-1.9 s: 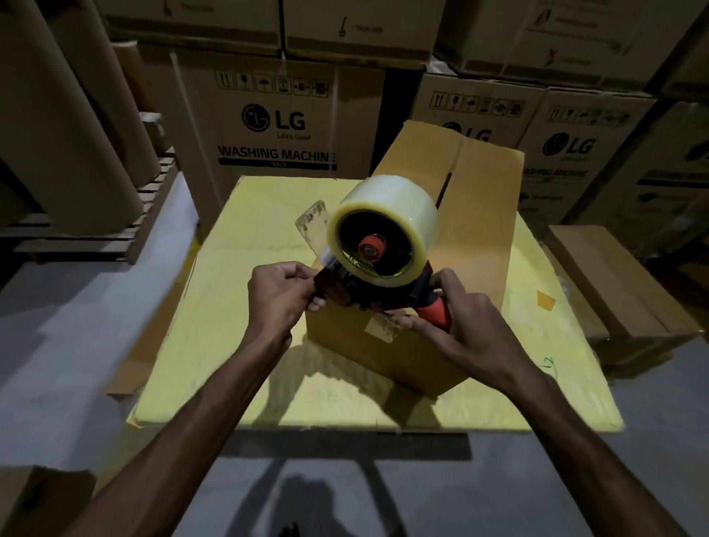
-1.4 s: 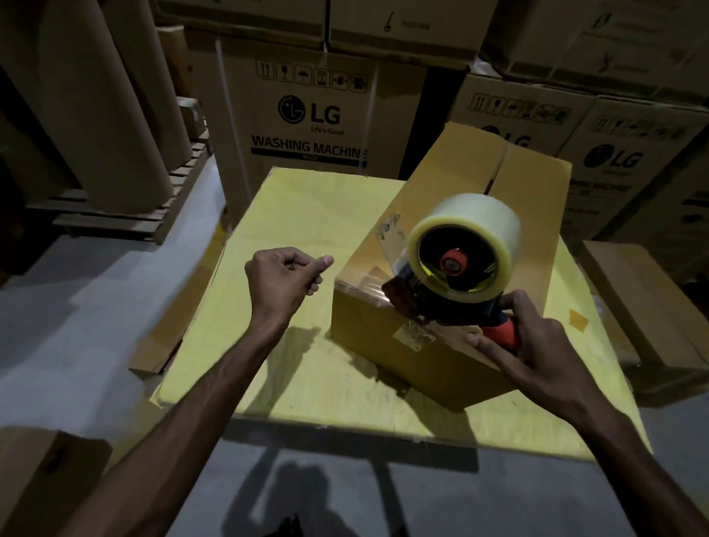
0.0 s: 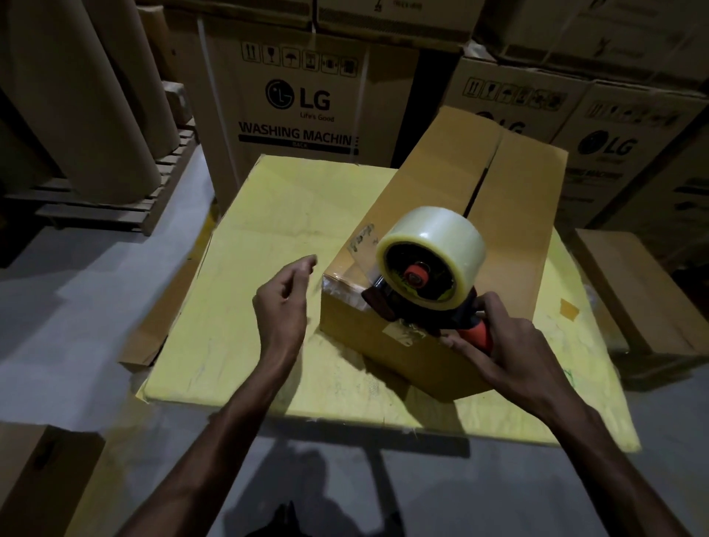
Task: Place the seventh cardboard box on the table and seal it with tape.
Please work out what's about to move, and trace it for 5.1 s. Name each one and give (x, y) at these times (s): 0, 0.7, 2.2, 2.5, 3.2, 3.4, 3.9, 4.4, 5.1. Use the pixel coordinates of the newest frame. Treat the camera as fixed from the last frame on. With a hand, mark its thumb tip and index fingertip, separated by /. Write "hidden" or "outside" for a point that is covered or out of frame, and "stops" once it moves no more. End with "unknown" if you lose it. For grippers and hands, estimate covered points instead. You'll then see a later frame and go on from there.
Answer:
red and black tape dispenser with clear tape: (424, 281) (434, 296) hidden (576, 370) (632, 425) (642, 436) (619, 445) (565, 435) (533, 466)
left hand: (305, 266)/(309, 257) (332, 262)/(327, 283) (412, 354)/(436, 309) (457, 391)/(468, 336) (455, 366)/(487, 337) (456, 361)/(484, 336) (464, 364)/(484, 336) (459, 359)/(481, 338) (459, 365)/(487, 345)
right hand: (445, 344)/(465, 315) (464, 354)/(482, 323) unknown

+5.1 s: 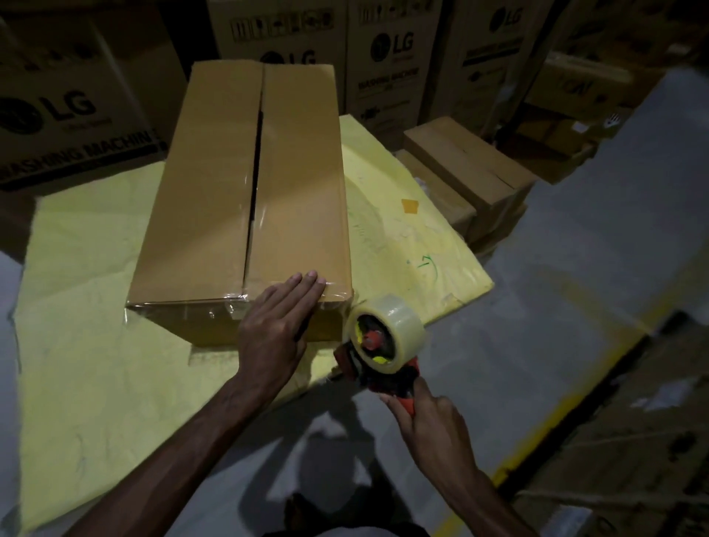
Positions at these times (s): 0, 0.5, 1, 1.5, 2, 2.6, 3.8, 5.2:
long brown cardboard box: (249, 208) (249, 208) (249, 208) (248, 212) (264, 206) stops
red and black tape dispenser with clear tape: (380, 357) (424, 365) (379, 291) (345, 291) stops
left hand: (308, 309)/(319, 279) (304, 315)/(310, 281) (154, 290)/(148, 274) (103, 285)/(125, 270) (150, 295)/(153, 274) (170, 336)/(164, 280) (260, 326)/(289, 278) (189, 303)/(184, 272)
right hand: (386, 394)/(406, 379) (421, 405)/(427, 428) (369, 308)/(365, 330) (337, 286)/(357, 254) (369, 265)/(371, 251) (391, 284)/(350, 229) (337, 315)/(331, 295) (354, 272)/(346, 240)

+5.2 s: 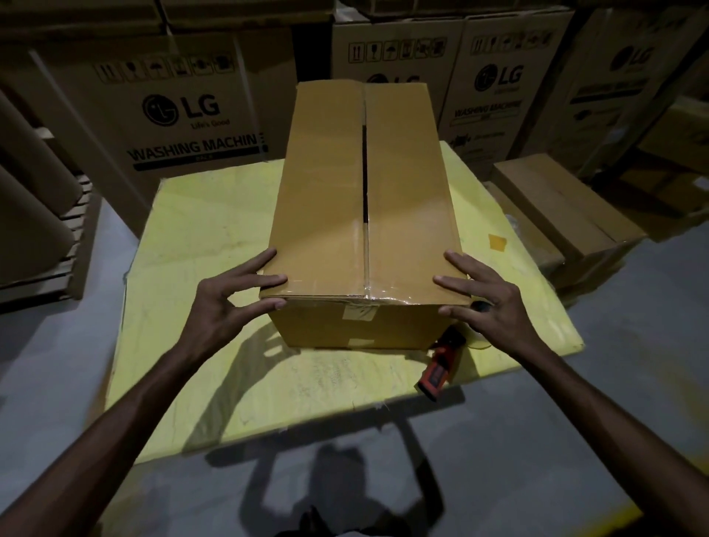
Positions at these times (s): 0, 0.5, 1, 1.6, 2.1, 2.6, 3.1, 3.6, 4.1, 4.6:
long brown cardboard box: (364, 220) (365, 222) (367, 223) (317, 208) (319, 212) (269, 198) (255, 217) (272, 213) (300, 212) (293, 207)
left hand: (280, 303)/(282, 273) (313, 320)/(273, 267) (285, 283)/(245, 254) (200, 221)/(187, 228) (354, 270)/(325, 224) (254, 222)/(230, 199) (249, 241)/(193, 239) (265, 268)/(214, 260) (180, 248)/(203, 253) (347, 365)/(354, 366)
right hand: (443, 306)/(440, 271) (436, 303)/(473, 258) (489, 273)/(474, 261) (216, 281)/(235, 277) (459, 160)/(479, 142) (395, 203)/(419, 183) (334, 245)/(345, 248) (378, 198)/(398, 203) (405, 269)/(414, 266) (427, 348)/(437, 358)

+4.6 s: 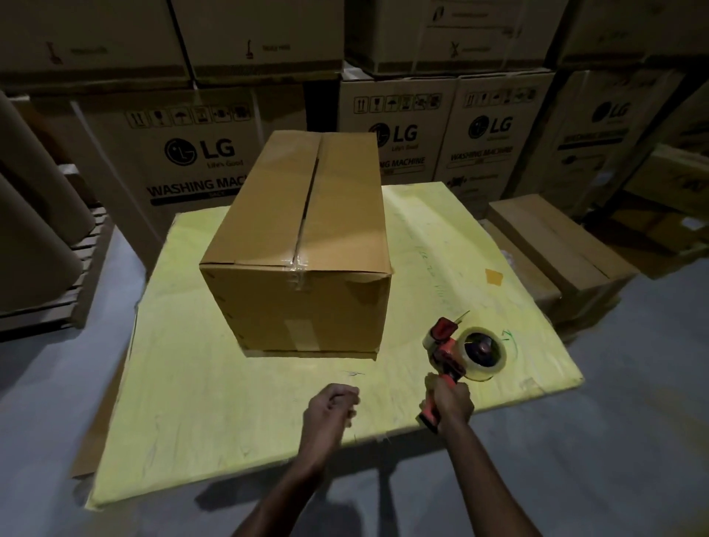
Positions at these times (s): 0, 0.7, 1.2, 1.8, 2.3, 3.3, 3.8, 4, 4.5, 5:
red and black tape dispenser with clear tape: (462, 358) (421, 386) (420, 381) (348, 270) (291, 211) (318, 231) (332, 283) (327, 275) stops
left hand: (351, 393)/(358, 394) (368, 360)/(386, 372) (364, 405)/(374, 390) (298, 295)/(279, 272) (173, 250)/(144, 236) (196, 270)/(166, 264) (211, 304)/(199, 301) (210, 298)/(195, 306) (244, 293)/(223, 271) (256, 320)/(230, 281)
right hand: (428, 378)/(438, 389) (435, 457)/(456, 422) (435, 446)/(454, 408) (373, 325)/(393, 299) (333, 256)/(341, 232) (352, 265)/(360, 249) (369, 300)/(385, 301) (365, 299)/(371, 290) (366, 301)/(364, 289) (370, 306)/(367, 282)

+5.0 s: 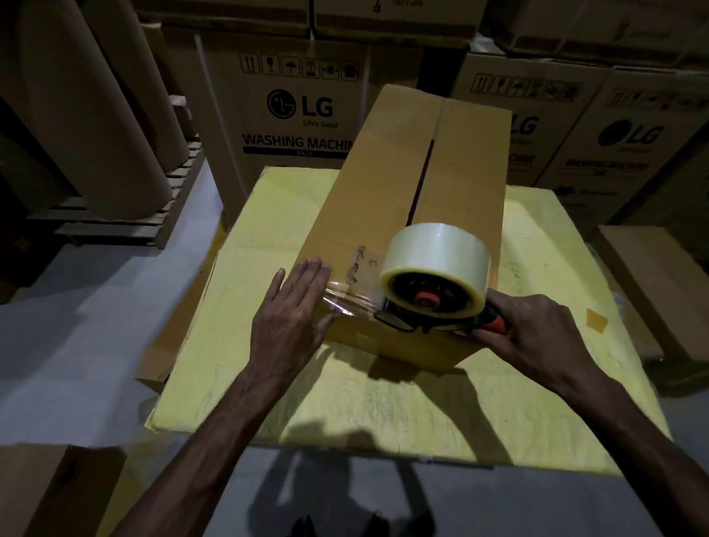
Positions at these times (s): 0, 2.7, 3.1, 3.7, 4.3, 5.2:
red and black tape dispenser with clear tape: (432, 288) hidden (559, 384) (492, 438) (512, 392) (518, 392)

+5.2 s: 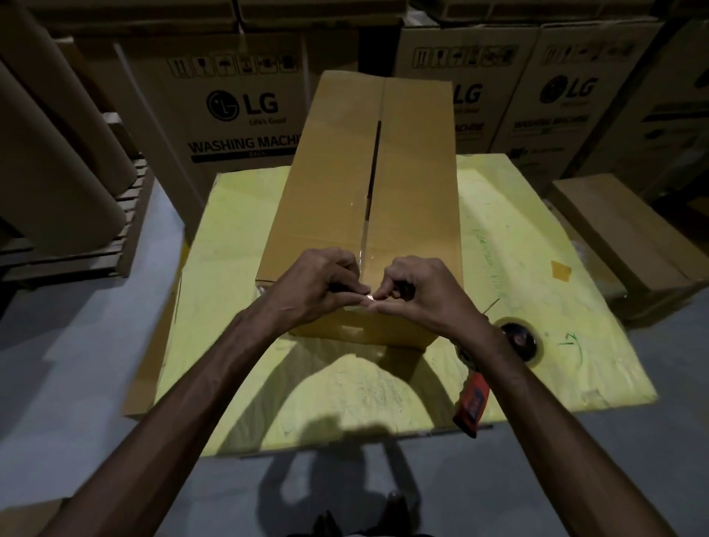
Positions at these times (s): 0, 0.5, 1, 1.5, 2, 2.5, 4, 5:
long brown cardboard box: (366, 214) (366, 214) (366, 214) (366, 214) (366, 214) (366, 214) (366, 214) (375, 193)
left hand: (365, 303)/(367, 291) (365, 305)/(354, 288) (340, 304)/(344, 279) (327, 298)/(329, 279) (274, 299)/(289, 268) (260, 291)/(287, 265) (293, 292)/(267, 248) (307, 261)/(314, 263)
right hand: (370, 309)/(381, 299) (367, 306)/(382, 287) (379, 308)/(396, 273) (400, 305)/(417, 275) (452, 331)/(451, 289) (451, 321)/(443, 266) (437, 312)/(477, 253) (436, 274)/(461, 233)

